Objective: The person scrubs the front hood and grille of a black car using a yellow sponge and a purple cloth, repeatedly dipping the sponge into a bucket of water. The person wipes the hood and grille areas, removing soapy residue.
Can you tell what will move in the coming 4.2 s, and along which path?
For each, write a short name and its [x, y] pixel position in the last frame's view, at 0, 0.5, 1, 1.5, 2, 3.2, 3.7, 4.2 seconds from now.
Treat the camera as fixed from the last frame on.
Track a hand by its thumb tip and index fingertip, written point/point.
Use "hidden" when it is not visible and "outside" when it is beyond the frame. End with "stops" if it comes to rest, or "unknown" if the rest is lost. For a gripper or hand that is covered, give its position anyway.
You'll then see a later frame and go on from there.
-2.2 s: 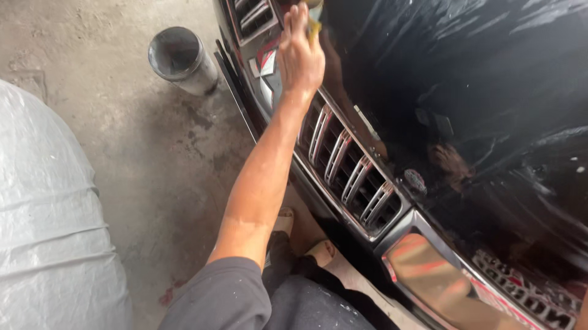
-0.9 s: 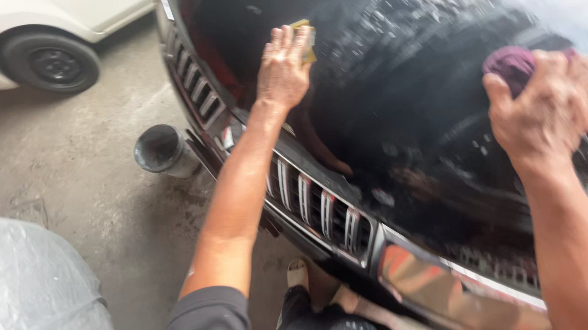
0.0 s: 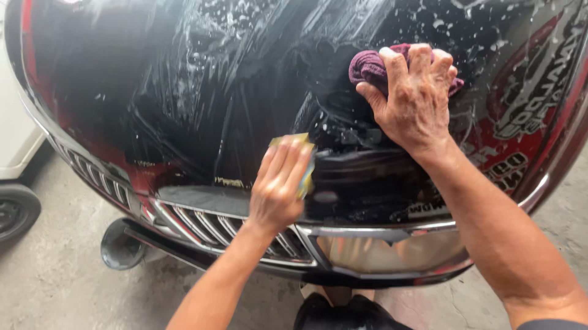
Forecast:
yellow and grey sponge pad: [296, 163] [282, 179] [356, 47] outside [395, 19] [353, 71] [268, 137] outside
purple cloth: [390, 70] [431, 75] [430, 78] [429, 80] [428, 82] [453, 73] stops
left hand: [297, 179]/[306, 148] [285, 188]/[296, 158] [348, 66]/[356, 31] outside [382, 35]/[404, 3] [342, 89]/[356, 58] [268, 147]/[278, 118] outside
right hand: [365, 90]/[389, 59] [398, 94]/[429, 56] [395, 98]/[429, 59] [397, 103]/[426, 63] [392, 101]/[422, 64] [415, 94]/[451, 55] [420, 91]/[455, 54] [421, 90]/[457, 53]

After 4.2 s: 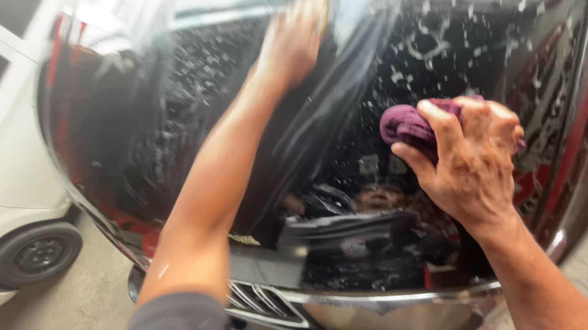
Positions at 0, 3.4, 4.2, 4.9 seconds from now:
yellow and grey sponge pad: [318, 16] [208, 242] outside outside
purple cloth: [427, 126] [341, 130] [155, 195] [123, 209]
left hand: [322, 30]/[325, 4] [215, 257]/[202, 234] outside outside
right hand: [392, 144]/[425, 106] [325, 167]/[335, 142] [156, 213]/[137, 191] unknown

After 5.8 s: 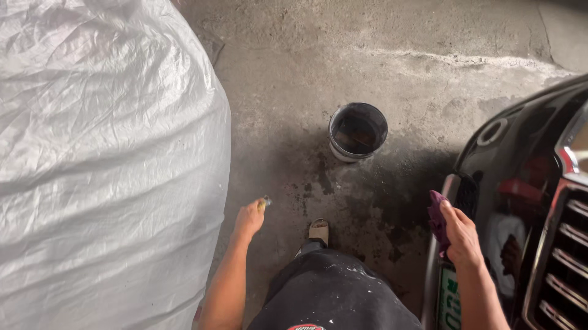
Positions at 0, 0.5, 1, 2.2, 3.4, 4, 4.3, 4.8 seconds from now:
yellow and grey sponge pad: [265, 203] [288, 156] [356, 96] hidden hidden [348, 188] [325, 243] outside
purple cloth: [439, 220] [374, 137] hidden hidden hidden [350, 127] [429, 124] outside
left hand: [265, 203]/[265, 197] [287, 154]/[285, 155] [365, 87]/[370, 102] [359, 109]/[364, 111] [350, 163]/[349, 163] [346, 125]/[349, 123] [439, 160]/[447, 153] outside
right hand: [447, 201]/[438, 206] [385, 134]/[392, 126] [348, 116]/[355, 85] [354, 131]/[355, 132] [356, 158]/[353, 166] [349, 184]/[341, 192] [323, 245]/[321, 248] outside

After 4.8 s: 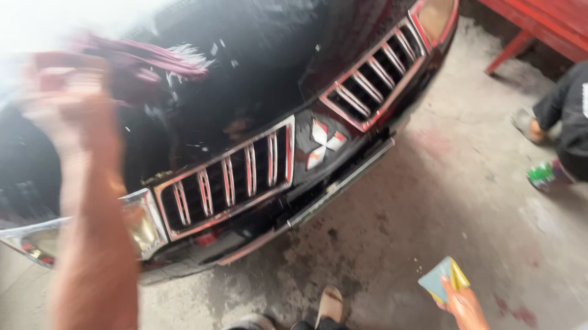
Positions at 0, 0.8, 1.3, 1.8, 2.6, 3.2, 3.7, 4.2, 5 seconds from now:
yellow and grey sponge pad: [444, 280] [424, 84] [455, 14] [372, 40] [378, 26] [371, 25] [359, 12] outside outside
purple cloth: [138, 62] [355, 45] outside outside outside outside outside outside outside
left hand: [99, 80]/[43, 62] [369, 58]/[363, 21] outside outside outside outside outside [193, 7]/[164, 3] outside
right hand: [439, 268]/[437, 267] [426, 86]/[423, 75] [456, 19]/[451, 9] [364, 57]/[380, 28] [369, 33]/[389, 9] [367, 27]/outside [362, 22]/outside outside outside

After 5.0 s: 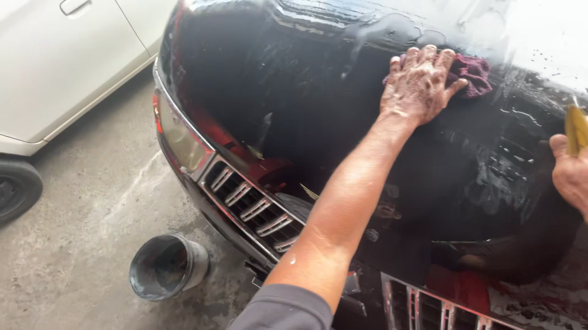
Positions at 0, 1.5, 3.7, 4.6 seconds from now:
yellow and grey sponge pad: [577, 130] [495, 146] [511, 79] [496, 150]
purple cloth: [462, 75] [459, 77] [454, 72] [450, 69]
left hand: [466, 82]/[449, 52] [462, 82]/[446, 54] [455, 73]/[435, 48] [456, 75]/[435, 48]
right hand: [538, 137]/[559, 125] [476, 156]/[508, 123] [487, 126]/[492, 97] [490, 160]/[496, 126]

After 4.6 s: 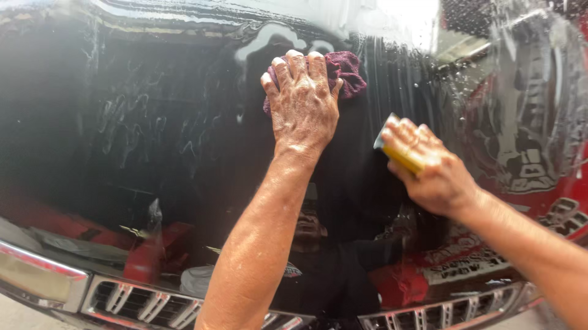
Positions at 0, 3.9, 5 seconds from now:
yellow and grey sponge pad: [397, 147] hidden [388, 65]
purple cloth: [333, 75] [334, 82] [306, 70]
left hand: [340, 80]/[311, 54] [339, 89]/[313, 59] [312, 76]/[280, 48]

